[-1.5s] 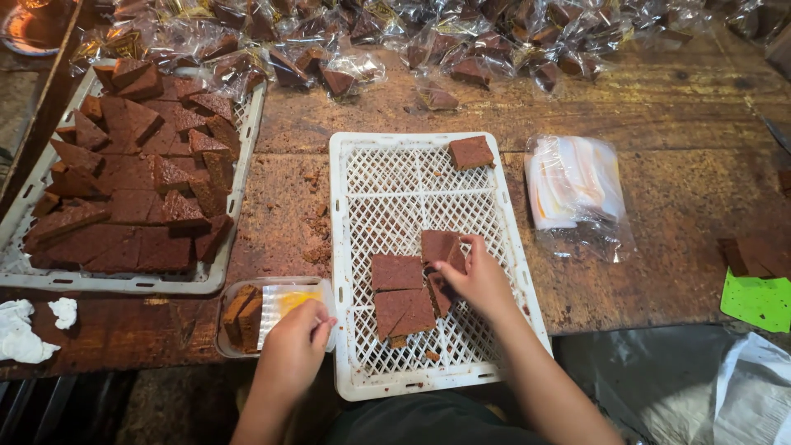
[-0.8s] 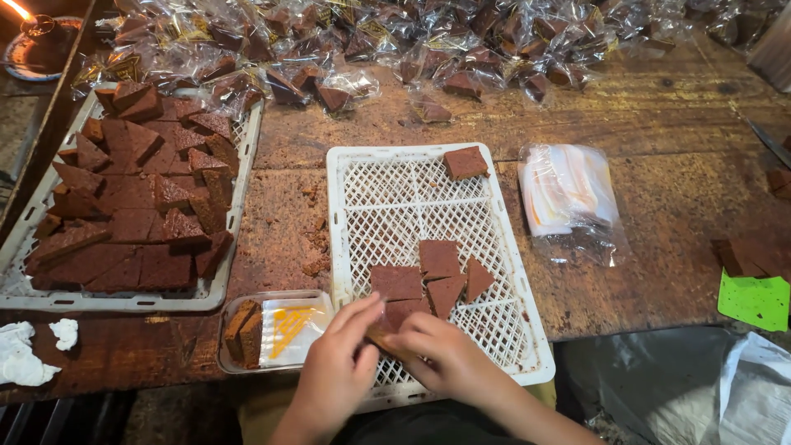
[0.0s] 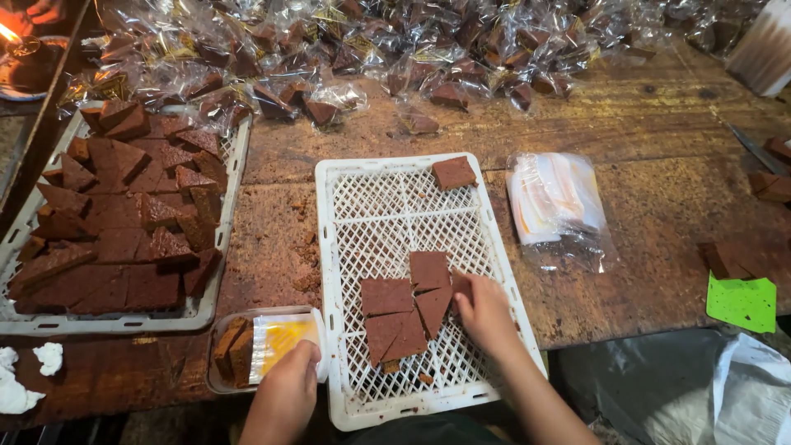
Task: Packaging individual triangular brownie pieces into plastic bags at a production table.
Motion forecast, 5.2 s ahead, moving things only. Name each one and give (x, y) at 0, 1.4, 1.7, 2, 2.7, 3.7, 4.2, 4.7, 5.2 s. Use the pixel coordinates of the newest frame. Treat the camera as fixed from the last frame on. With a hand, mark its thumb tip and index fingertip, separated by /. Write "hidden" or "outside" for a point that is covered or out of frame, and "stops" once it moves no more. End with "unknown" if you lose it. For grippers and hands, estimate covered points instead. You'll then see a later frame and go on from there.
triangular brownie piece: (423, 268) (417, 272) (362, 316) (385, 331) hidden hidden hidden hidden hidden
triangular brownie piece: (436, 274) (436, 274) (436, 274) (436, 274) (466, 259) hidden hidden hidden hidden
triangular brownie piece: (433, 309) (433, 309) (433, 309) (433, 309) (433, 309) (433, 303) (363, 346) (356, 341) (410, 230)
small clear bag with yellow print: hidden (288, 336) (332, 324) (386, 333) hidden hidden hidden hidden hidden
small clear bag with yellow print: hidden hidden hidden hidden hidden (287, 337) (350, 343) (353, 341) (420, 247)
left hand: (311, 367)/(313, 365) (307, 369)/(309, 368) (325, 354)/(342, 312) (382, 388)/(410, 357) (306, 367)/(322, 341) (313, 362)/(317, 353) (338, 367)/(359, 315) (351, 349)/(358, 301) (334, 349)/(327, 328)
right hand: (456, 296)/(459, 280) (427, 279)/(418, 267) (417, 326)/(364, 314) (396, 334)/(372, 322) (453, 278)/(465, 225) (432, 316)/(451, 279) (410, 366)/(370, 341) (399, 363)/(374, 352) (452, 289)/(448, 244)

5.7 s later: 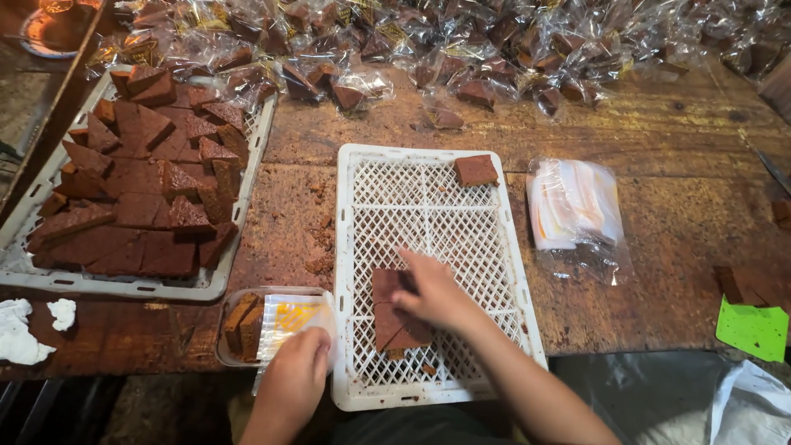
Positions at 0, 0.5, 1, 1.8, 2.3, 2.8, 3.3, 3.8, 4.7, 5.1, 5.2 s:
triangular brownie piece: (386, 281) (386, 281) (429, 268) hidden hidden hidden hidden hidden hidden hidden hidden
triangular brownie piece: (389, 295) (389, 295) (389, 295) (389, 295) (421, 301) (441, 303) (437, 320) (464, 313) (443, 338) hidden hidden
triangular brownie piece: (387, 321) (387, 321) (387, 321) (387, 321) (387, 321) (387, 321) (387, 321) (387, 321) (395, 331) stops
small clear bag with yellow print: hidden hidden hidden (399, 268) (406, 267) (417, 271) (423, 297) (400, 294) (444, 331) hidden hidden
left hand: (324, 350)/(323, 355) (318, 336)/(314, 327) (322, 337)/(330, 324) (333, 334)/(330, 320) (414, 283)/(394, 263) (404, 292)/(398, 290) (424, 300)/(413, 300) (405, 305)/(404, 298) (408, 362)/(437, 334) (327, 347)/(321, 342) (313, 359)/(322, 350)
right hand: (392, 303)/(394, 251) (392, 271)/(393, 235) (438, 284)/(432, 269) (491, 261)/(512, 222) (430, 319)/(428, 304) (427, 331)/(427, 284) (434, 331)/(418, 298) (456, 320)/(454, 311) (446, 322)/(420, 308) (400, 326)/(401, 285) (380, 349)/(389, 306)

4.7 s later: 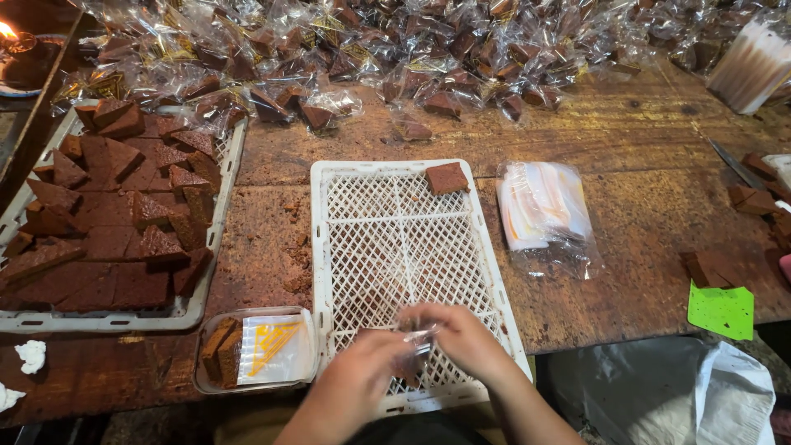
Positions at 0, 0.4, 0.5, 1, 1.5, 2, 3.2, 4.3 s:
triangular brownie piece: (369, 346) (367, 347) (366, 349) (406, 311) (413, 305) (410, 300) hidden hidden
triangular brownie piece: (404, 370) (404, 370) (404, 370) (404, 370) (404, 370) (404, 370) (387, 368) hidden
left hand: (389, 374)/(415, 343) (311, 366)/(305, 362) (298, 380)/(306, 370) (282, 370)/(292, 345) (280, 369)/(296, 341) (288, 367)/(309, 331) (301, 368)/(301, 366) (304, 369)/(302, 377)
right hand: (425, 331)/(398, 320) (380, 339)/(380, 298) (362, 364)/(369, 320) (417, 328)/(408, 303) (422, 325)/(415, 297) (422, 317)/(411, 294) (391, 380)/(369, 343) (434, 193)/(432, 174)

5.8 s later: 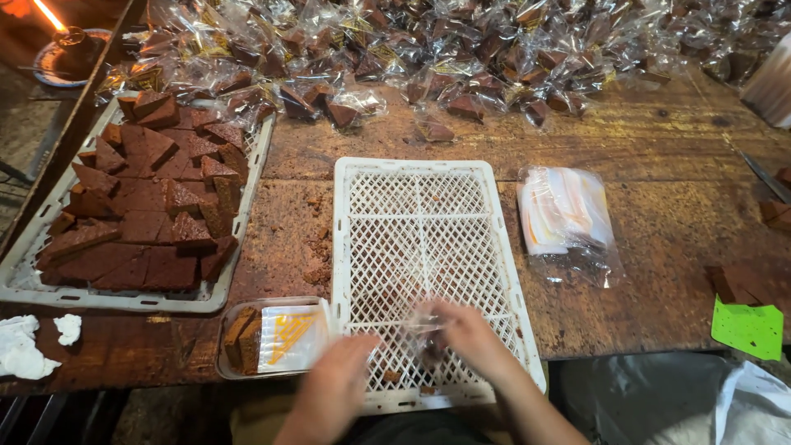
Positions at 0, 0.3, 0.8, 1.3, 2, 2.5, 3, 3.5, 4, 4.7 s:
white plastic tray full of brownies: (146, 200) (146, 200) (146, 200) (146, 200) (146, 200) (140, 203) (199, 241) (247, 266) (329, 264) (447, 276)
triangular brownie piece: (431, 354) (431, 354) (391, 335) (501, 155) hidden hidden hidden hidden hidden hidden
small clear bag with yellow print: hidden (298, 328) (303, 328) (504, 168) hidden hidden hidden hidden hidden hidden
left hand: (361, 365)/(380, 341) (326, 355)/(318, 358) (336, 356)/(353, 312) (366, 372)/(386, 338) (176, 332)/(180, 323) (168, 306)/(176, 291) (258, 328)/(275, 278) (156, 423)/(186, 390) (251, 398)/(245, 342) (370, 407)/(366, 369)
right hand: (434, 323)/(409, 320) (461, 293)/(458, 268) (406, 345)/(393, 326) (502, 277)/(521, 234) (549, 302)/(562, 286) (546, 298)/(551, 290) (366, 298)/(351, 284) (329, 303)/(322, 287) (450, 306)/(431, 273) (544, 355)/(538, 340)

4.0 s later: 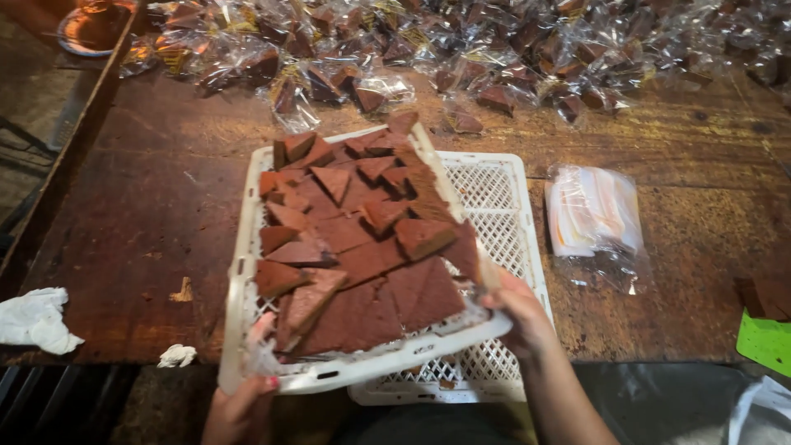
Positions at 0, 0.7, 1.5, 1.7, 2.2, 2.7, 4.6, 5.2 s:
white plastic tray full of brownies: (365, 253) (481, 271) (468, 270) stops
triangular brownie piece: hidden (400, 308) (400, 308) (391, 306) (411, 314) (379, 322) hidden hidden
triangular brownie piece: hidden hidden hidden hidden hidden hidden (477, 299) (448, 304)
small clear bag with yellow print: hidden hidden hidden hidden (317, 309) (359, 322) hidden hidden
left hand: (274, 381)/(267, 323) (386, 396)/(382, 358) (279, 410)/(263, 424) outside (337, 334)/(335, 338) (363, 345)/(376, 297) (345, 341)/(329, 343) (335, 333)/(347, 315)
right hand: (479, 303)/(459, 267) (562, 356)/(556, 340) (428, 347)/(423, 325) (390, 335)/(388, 299) (419, 332)/(417, 309) (427, 346)/(394, 321) (466, 311)/(468, 289) (457, 323)/(463, 301)

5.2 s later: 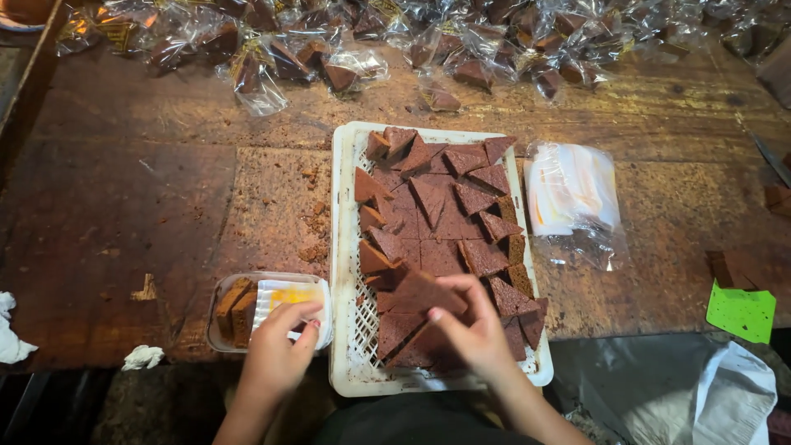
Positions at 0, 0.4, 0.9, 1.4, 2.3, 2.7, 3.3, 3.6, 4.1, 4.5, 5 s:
triangular brownie piece: (424, 293) (385, 280) hidden hidden hidden hidden hidden hidden hidden hidden hidden
triangular brownie piece: (387, 278) (386, 283) (384, 289) (378, 306) hidden hidden hidden hidden hidden hidden hidden
triangular brownie piece: (373, 258) (373, 258) (373, 258) (373, 258) (369, 259) (356, 314) (413, 340) (412, 334) hidden hidden hidden
small clear bag with yellow print: (294, 303) (393, 290) hidden hidden hidden hidden hidden hidden hidden hidden hidden
small clear bag with yellow print: hidden hidden hidden hidden (292, 305) (314, 289) (409, 325) (411, 332) hidden hidden hidden
small clear bag with yellow print: hidden hidden hidden hidden hidden hidden hidden (360, 289) (371, 366) (384, 369) (344, 323)
left hand: (310, 327)/(322, 307) (385, 361)/(417, 337) (317, 326)/(321, 318) (329, 339)/(345, 299) (315, 336)/(318, 329) (337, 337)/(349, 290) (394, 344)/(360, 280) (338, 302)/(352, 296) (393, 361)/(388, 326) (392, 370)/(385, 333) (334, 315)/(346, 316)
right hand: (434, 312)/(439, 289) (417, 313)/(406, 299) (405, 305)/(400, 284) (387, 316)/(379, 298) (384, 264)/(371, 251) (402, 336)/(375, 315) (417, 310)/(415, 317) (429, 328)/(412, 325) (412, 333)/(412, 333) (409, 355)/(409, 357) (480, 279)/(481, 252)

